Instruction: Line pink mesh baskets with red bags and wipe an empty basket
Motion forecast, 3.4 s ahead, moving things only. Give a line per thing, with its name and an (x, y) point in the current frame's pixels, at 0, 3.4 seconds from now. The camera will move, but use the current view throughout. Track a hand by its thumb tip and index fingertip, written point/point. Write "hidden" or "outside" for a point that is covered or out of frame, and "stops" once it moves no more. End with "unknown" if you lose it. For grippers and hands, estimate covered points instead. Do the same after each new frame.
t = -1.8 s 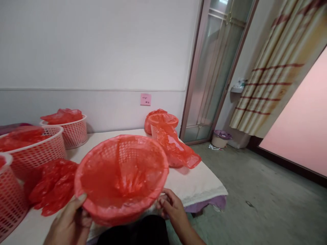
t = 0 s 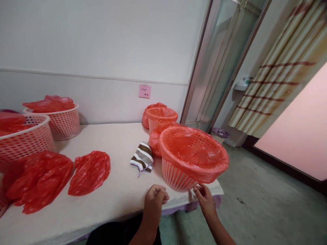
large pink mesh basket: (3, 199) outside
striped cleaning cloth: (143, 158) (129, 161)
left hand: (167, 187)/(166, 193) outside
right hand: (195, 187)/(197, 184) (141, 170)/(142, 169)

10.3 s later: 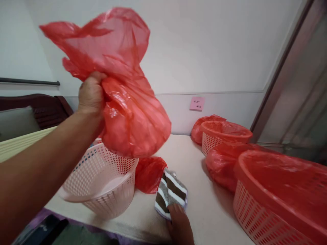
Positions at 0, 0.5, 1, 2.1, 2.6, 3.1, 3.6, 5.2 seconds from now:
filled red plastic bag: (123, 99) (196, 154) (191, 165) (183, 138) (183, 132) stops
striped cleaning cloth: (171, 194) (171, 196) (176, 197) hidden (173, 194) (171, 202) (170, 202) (161, 206)
left hand: (108, 77)/(111, 76) (184, 125)/(185, 126) (171, 175)/(168, 170) unknown
right hand: (173, 220)/(167, 212) (173, 223)/(167, 212) (169, 223)/(165, 211) (180, 159)/(180, 153) (178, 178)/(176, 174) (180, 196)/(180, 187) (182, 195)/(183, 189) (179, 188)/(168, 199)

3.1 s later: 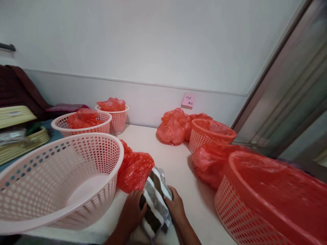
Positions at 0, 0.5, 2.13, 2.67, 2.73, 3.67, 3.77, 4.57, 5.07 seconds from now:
striped cleaning cloth: (156, 202) (155, 202) (146, 213) (158, 207) (158, 207) (155, 209) (154, 213) (147, 232) (145, 240)
left hand: (143, 202)/(144, 192) (143, 202)/(144, 194) (135, 192)/(139, 189) (140, 195)/(145, 195) (140, 195)/(145, 194) unknown
right hand: (166, 196)/(166, 186) (168, 195)/(169, 188) (167, 190)/(154, 204) (180, 190)/(182, 179) (179, 190)/(182, 178) (166, 200)/(163, 189) (161, 207)/(155, 198) (160, 226)/(156, 211) (159, 236)/(144, 211)

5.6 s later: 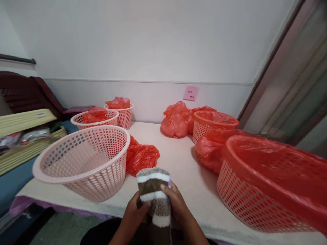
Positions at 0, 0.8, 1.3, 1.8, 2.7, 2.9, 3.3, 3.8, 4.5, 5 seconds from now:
large pink mesh basket: (86, 161) (86, 161) (86, 161) (86, 161) (86, 161) (86, 161) (86, 161) (86, 161) (90, 163) (39, 206)
striped cleaning cloth: (155, 197) (159, 199) (168, 199) (149, 203) (152, 193) (152, 195) (148, 193) (160, 192) (170, 198) (171, 194)
left hand: (149, 196)/(147, 190) (148, 198)/(148, 192) (147, 194)/(153, 197) (149, 201)/(145, 183) (156, 217)/(155, 204) (145, 209)/(147, 213) (147, 208)/(144, 205) (130, 216)/(125, 206) (59, 162)/(58, 162) outside
right hand: (161, 184)/(158, 178) (170, 180)/(168, 174) (184, 177)/(181, 172) (150, 198)/(147, 184) (161, 194)/(159, 190) (162, 198)/(158, 188) (162, 191)/(153, 189) (166, 191)/(162, 187) (174, 191)/(170, 184) (173, 189)/(172, 181)

